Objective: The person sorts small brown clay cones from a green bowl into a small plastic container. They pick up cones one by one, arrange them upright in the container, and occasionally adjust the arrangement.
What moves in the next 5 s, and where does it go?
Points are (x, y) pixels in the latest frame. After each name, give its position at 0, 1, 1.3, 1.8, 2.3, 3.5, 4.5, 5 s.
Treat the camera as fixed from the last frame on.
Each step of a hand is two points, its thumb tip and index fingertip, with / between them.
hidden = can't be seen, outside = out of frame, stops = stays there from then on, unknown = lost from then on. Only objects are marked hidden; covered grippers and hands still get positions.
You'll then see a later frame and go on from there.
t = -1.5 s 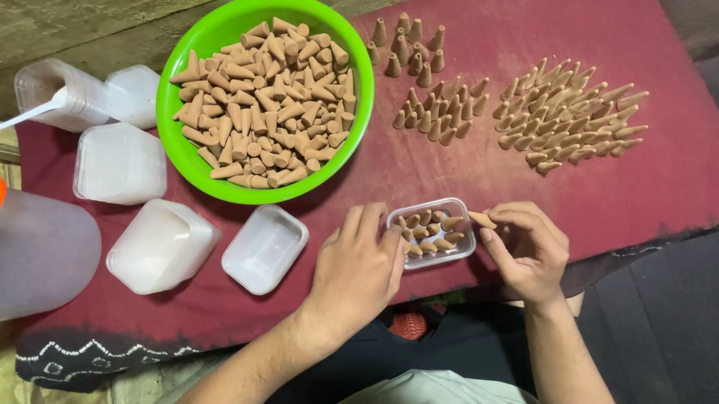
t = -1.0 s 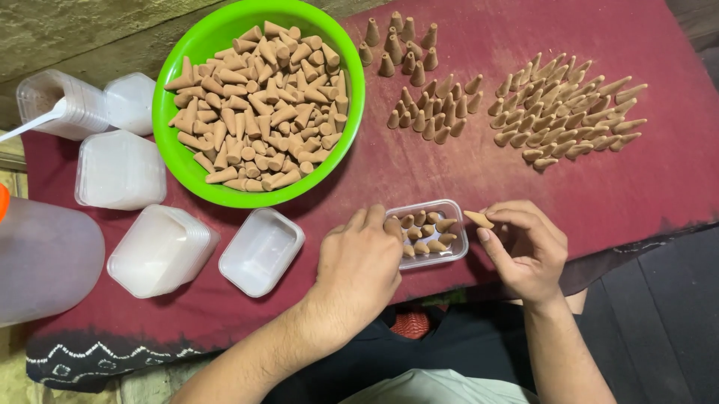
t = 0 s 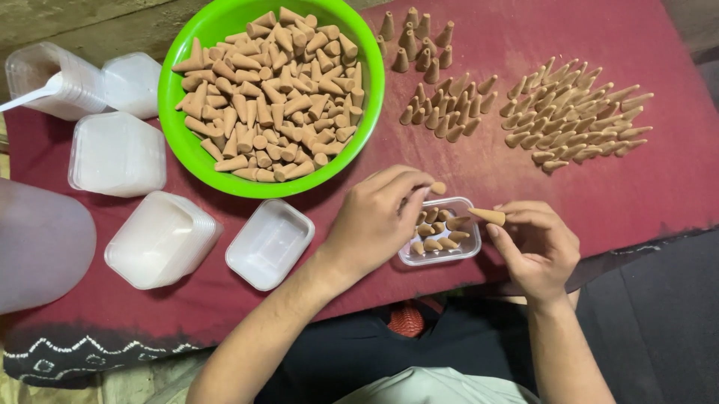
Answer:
brown clay cone: (488, 215) (450, 211) (445, 208) stops
brown clay cone: (437, 187) (439, 169) (440, 171) (444, 176) (458, 199) (460, 206) stops
left hand: (426, 185)/(437, 183) (420, 169)/(434, 163) (422, 170)/(434, 163) (423, 176)/(434, 170) (441, 193)/(445, 191) (424, 172)/(432, 165) (411, 162)/(417, 158) (377, 235)/(389, 193)
right hand: (486, 222)/(508, 217) (452, 214)/(449, 214) (448, 212)/(448, 211) (459, 213)/(459, 198) (463, 205)/(472, 195) (463, 213)/(461, 206) (465, 216)/(463, 206) (521, 209)/(510, 195)

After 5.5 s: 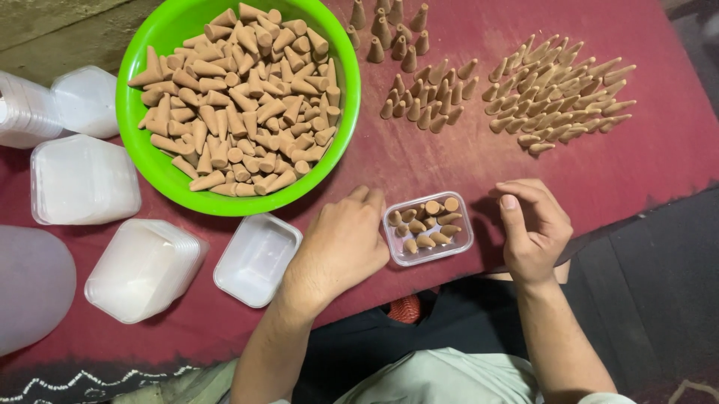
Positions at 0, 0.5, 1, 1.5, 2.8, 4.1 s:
brown clay cone: hidden hidden (449, 203) (458, 219) (424, 206) (413, 213)
left hand: (369, 233)/(378, 216) (382, 183)/(398, 177) (436, 206)/(443, 202) (450, 228)/(447, 227) (416, 174)/(428, 186) (409, 171)/(422, 178)
right hand: (505, 190)/(497, 185) (500, 192)/(494, 187) (466, 226)/(476, 205) (459, 223)/(472, 212) (432, 208)/(423, 210) (427, 216)/(421, 211)

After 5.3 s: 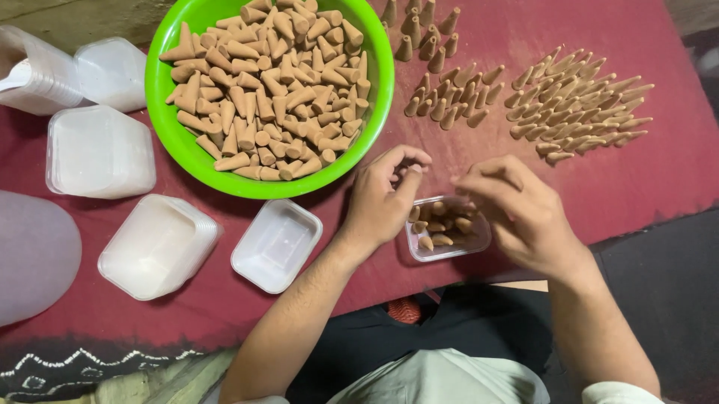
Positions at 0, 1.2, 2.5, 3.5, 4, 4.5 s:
brown clay cone: hidden hidden hidden (460, 194) (476, 213) (419, 220)
brown clay cone: hidden hidden hidden (459, 174) (440, 187) (432, 178)
left hand: (419, 168)/(431, 163) (419, 158)/(424, 159) (414, 157)/(419, 156) (451, 181)/(462, 160) (434, 172)/(447, 164) (423, 159)/(438, 153)
right hand: (477, 192)/(458, 183) (434, 215)/(427, 215) (479, 116)/(476, 102) (455, 187)/(465, 184) (468, 219)/(482, 209) (416, 222)/(419, 225)

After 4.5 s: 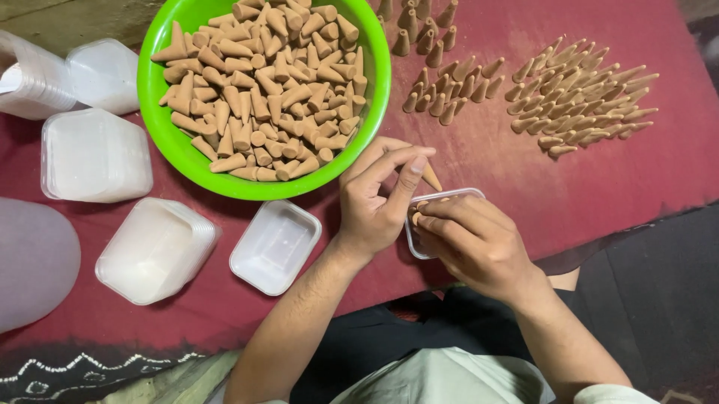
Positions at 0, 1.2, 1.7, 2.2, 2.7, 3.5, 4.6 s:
brown clay cone: (430, 176) (463, 203) (491, 223) (497, 223) (486, 216) (477, 215) (476, 221)
left hand: (420, 157)/(436, 150) (459, 191)/(461, 168) (468, 198)/(462, 173) (468, 218)/(480, 175) (462, 199)/(477, 179) (457, 199)/(474, 179) (419, 144)/(423, 139)
right hand: (416, 220)/(418, 224) (459, 213)/(463, 201) (492, 229)/(512, 225) (491, 230)/(498, 228) (487, 223)/(486, 225) (479, 225)/(482, 221) (457, 118)/(452, 102)

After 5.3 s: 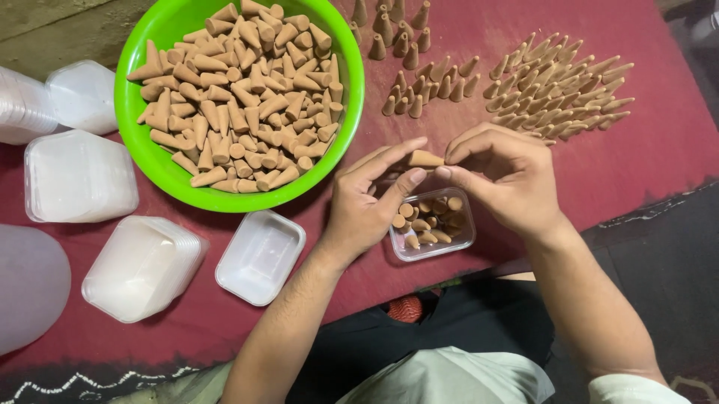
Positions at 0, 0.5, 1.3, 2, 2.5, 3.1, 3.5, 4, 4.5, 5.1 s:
brown clay cone: hidden (438, 174) (426, 216) hidden hidden (410, 219) stops
brown clay cone: (426, 159) (415, 177) (415, 173) (428, 199) (433, 208) (423, 219) stops
left hand: (424, 168)/(425, 137) (417, 178)/(418, 137) (415, 169)/(410, 154) (438, 195)/(433, 185) (404, 177)/(418, 158) (405, 169)/(416, 155) (404, 169)/(415, 154) (404, 169)/(415, 154) (390, 149)/(397, 150) (389, 152)/(394, 154)
right hand: (441, 169)/(450, 160) (443, 182)/(436, 164) (428, 221)/(431, 221) (433, 211)/(442, 203) (430, 216)/(425, 210) (418, 222)/(419, 224) (420, 223)/(422, 225) (418, 225)/(417, 226) (456, 182)/(452, 173) (452, 98)/(454, 80)

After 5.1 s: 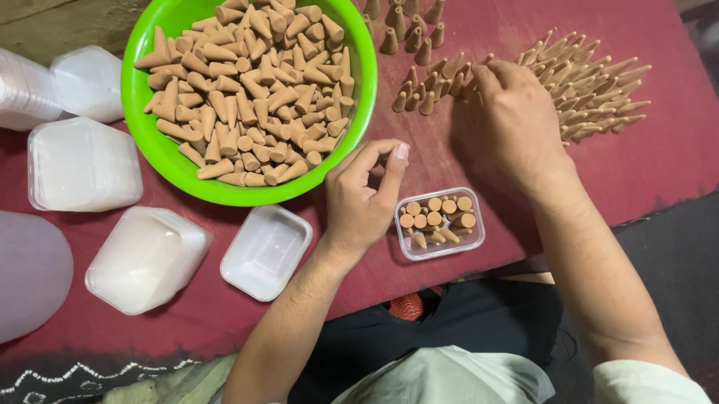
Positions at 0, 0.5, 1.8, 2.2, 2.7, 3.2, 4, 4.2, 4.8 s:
brown clay cone: hidden (454, 117) (466, 214) (458, 217) (453, 219) (453, 217) hidden hidden hidden
brown clay cone: hidden (451, 131) (421, 182) (421, 183) (423, 183) (438, 189) (452, 209) (458, 217) (446, 228)
left hand: (401, 151)/(406, 153) (413, 155)/(412, 141) (435, 175)/(433, 164) (434, 174)/(433, 163) (436, 174)/(436, 162) (453, 194)/(433, 185) (451, 197)/(456, 196) (447, 190)/(456, 189) (442, 174)/(445, 170)
right hand: (466, 97)/(468, 78) (461, 128)/(463, 120) (463, 222)/(470, 215) (456, 220)/(460, 221) (455, 221)/(458, 225) (461, 227)/(458, 222) (453, 220)/(459, 201) (456, 227)/(458, 216) (448, 234)/(451, 233)

